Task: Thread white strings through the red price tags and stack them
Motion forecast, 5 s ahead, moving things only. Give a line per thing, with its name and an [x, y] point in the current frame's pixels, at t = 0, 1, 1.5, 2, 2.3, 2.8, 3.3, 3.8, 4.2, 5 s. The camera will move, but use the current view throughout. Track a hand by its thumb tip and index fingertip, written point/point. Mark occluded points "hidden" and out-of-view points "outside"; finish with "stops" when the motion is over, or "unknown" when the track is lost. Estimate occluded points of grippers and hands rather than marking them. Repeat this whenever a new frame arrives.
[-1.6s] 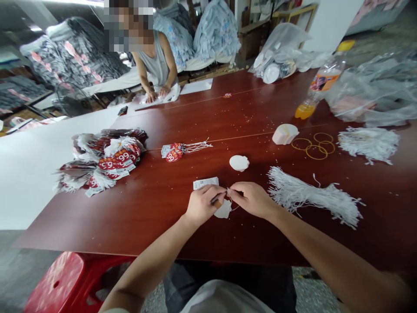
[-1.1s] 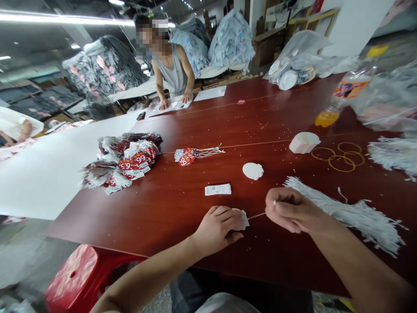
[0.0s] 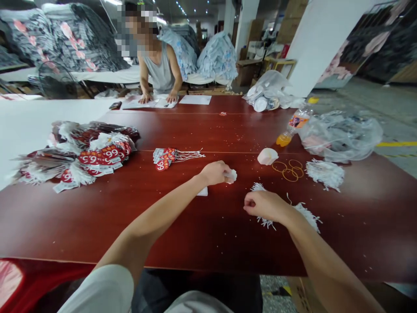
red price tag with white back: [231, 176] [214, 197] [213, 217] [214, 217] [214, 217] [218, 218] [180, 181] hidden hidden hidden
white string: hidden [222, 204] [226, 209] [222, 213] [220, 203] [226, 204] [197, 172] hidden hidden hidden
white rectangular label: hidden hidden hidden [203, 190] [209, 197] [219, 212] hidden hidden hidden hidden
red price tag with white back: hidden hidden hidden hidden hidden hidden hidden hidden [230, 176] [216, 192]
left hand: [231, 181]/[231, 175] [214, 197]/[216, 195] [218, 220]/[215, 205] [199, 187]/[200, 189] [212, 196]/[213, 194] [219, 216]/[219, 215] [174, 180]/[181, 178] [207, 169]/[208, 168] [232, 176]/[232, 178] [214, 193]/[218, 190]
right hand: [246, 207]/[248, 210] [224, 196]/[225, 196] [223, 200]/[223, 200] [219, 203]/[219, 205] [221, 198]/[219, 203] [227, 207]/[227, 211] [219, 167]/[217, 159] [249, 206]/[248, 205] [253, 215]/[256, 218] [222, 192]/[223, 188]

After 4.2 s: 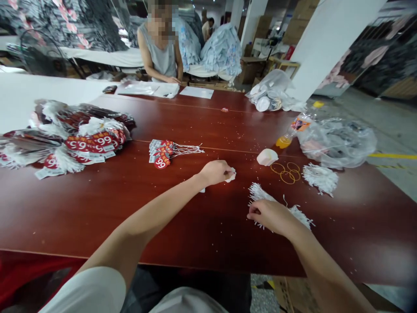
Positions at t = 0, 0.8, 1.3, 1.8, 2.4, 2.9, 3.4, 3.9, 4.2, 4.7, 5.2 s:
red price tag with white back: [230, 175] [216, 191] [215, 205] [211, 205] [211, 205] [212, 217] [160, 150] hidden hidden hidden hidden
white string: hidden [221, 191] [226, 209] [220, 207] [221, 206] [230, 217] [179, 152] hidden hidden hidden hidden
white rectangular label: hidden hidden hidden [202, 185] [211, 194] hidden hidden hidden hidden hidden hidden
red price tag with white back: hidden hidden hidden hidden hidden hidden hidden hidden hidden [234, 176] [208, 195]
left hand: [232, 175]/[231, 177] [213, 191]/[217, 188] [217, 213]/[215, 202] [197, 184]/[197, 186] [216, 198]/[218, 195] [213, 229]/[213, 223] [168, 157]/[167, 149] [173, 148]/[166, 135] [218, 171]/[217, 167] [234, 173]/[229, 175] [210, 194]/[210, 191]
right hand: [251, 215]/[253, 218] [222, 191]/[222, 186] [223, 194]/[222, 197] [218, 199]/[218, 201] [219, 194]/[222, 201] [251, 203]/[252, 208] [192, 151]/[191, 152] [249, 197]/[249, 195] [252, 204]/[253, 206] [242, 206]/[244, 205] [223, 199]/[226, 205]

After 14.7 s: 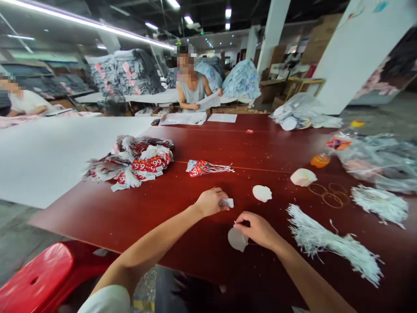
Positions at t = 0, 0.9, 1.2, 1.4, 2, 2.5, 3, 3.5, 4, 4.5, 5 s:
red price tag with white back: [238, 238] [238, 238] [238, 238] [238, 238] [245, 241] [193, 173] hidden hidden hidden hidden hidden
white string: [244, 235] [236, 213] [236, 213] [236, 213] [267, 225] [216, 166] hidden hidden hidden hidden hidden
white rectangular label: [227, 203] [229, 214] [230, 213] [230, 215] [204, 181] [191, 164] hidden hidden hidden hidden hidden
red price tag with white back: hidden hidden hidden hidden hidden hidden [266, 193] [266, 194] [253, 202] [245, 213] [234, 231]
left hand: [228, 207]/[228, 200] [231, 213]/[233, 210] [232, 215]/[234, 212] [233, 217]/[235, 213] [241, 242]/[244, 237] [194, 172]/[190, 164] [268, 202]/[267, 194] [271, 198]/[273, 199] [257, 202]/[258, 201] [252, 214]/[253, 213] [240, 226]/[238, 208]
right hand: [236, 223]/[237, 224] [239, 214]/[239, 221] [238, 213]/[239, 221] [237, 213]/[240, 219] [288, 211]/[288, 213] [231, 172]/[232, 167] [292, 228]/[294, 231] [262, 241]/[261, 241] [261, 216]/[260, 221] [257, 211]/[258, 218] [260, 213]/[257, 214]

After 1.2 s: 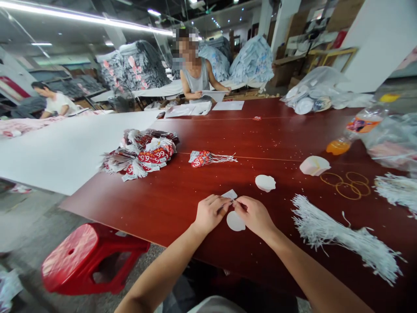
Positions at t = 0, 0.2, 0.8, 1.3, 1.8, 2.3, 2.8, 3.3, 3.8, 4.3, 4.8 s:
red price tag with white back: [236, 221] [236, 221] [241, 230] [194, 164] hidden hidden hidden hidden hidden hidden hidden
white string: [233, 203] [233, 203] [262, 214] [216, 157] hidden hidden hidden hidden hidden hidden hidden
white rectangular label: [226, 203] [226, 204] [203, 172] [192, 156] hidden hidden hidden hidden hidden hidden hidden
red price tag with white back: hidden hidden hidden hidden [269, 184] [269, 185] [253, 193] [244, 203] [232, 221] stops
white string: hidden hidden hidden hidden hidden hidden [260, 220] [255, 213] [259, 219] [244, 219] [240, 215]
left hand: [228, 204]/[231, 202] [229, 206]/[232, 203] [237, 230]/[240, 226] [195, 164]/[190, 156] [269, 192]/[269, 184] [273, 189]/[275, 189] [255, 192]/[257, 191] [249, 204]/[251, 203] [236, 215]/[235, 198] [221, 198]/[226, 191] [227, 197]/[227, 196]
right hand: [235, 203]/[236, 210] [234, 203]/[237, 209] [283, 200]/[283, 202] [230, 162]/[232, 157] [295, 219]/[297, 222] [257, 230]/[258, 231] [259, 206]/[258, 211] [255, 201]/[257, 208] [259, 203]/[256, 204] [243, 209]/[246, 209] [238, 214]/[237, 214]

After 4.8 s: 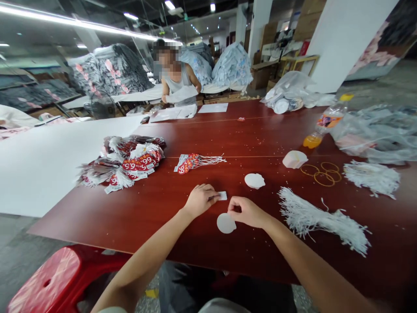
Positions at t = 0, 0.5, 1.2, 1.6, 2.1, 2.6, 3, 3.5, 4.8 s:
red price tag with white back: [226, 223] [226, 223] [231, 223] [195, 193] hidden hidden hidden hidden hidden
white string: [233, 213] [232, 206] [238, 216] [216, 183] hidden hidden hidden hidden hidden
white rectangular label: [220, 196] [221, 194] [231, 217] hidden hidden hidden hidden hidden hidden
red price tag with white back: hidden hidden hidden hidden hidden hidden [241, 194] [232, 197] [235, 217]
white string: hidden hidden hidden hidden hidden hidden [258, 200] [239, 194] [236, 202]
left hand: [219, 198]/[219, 196] [218, 196]/[217, 195] [232, 224]/[231, 222] [192, 190]/[198, 188] [225, 172]/[227, 169] [260, 182]/[260, 183] [242, 194]/[240, 193] [235, 197]/[237, 196] [233, 203]/[235, 200]
right hand: [231, 212]/[230, 213] [230, 201]/[229, 204] [239, 216]/[239, 220] [240, 174]/[239, 170] [264, 193]/[264, 193] [284, 202]/[284, 205] [263, 199]/[265, 202] [242, 193]/[242, 197] [240, 201]/[242, 209]

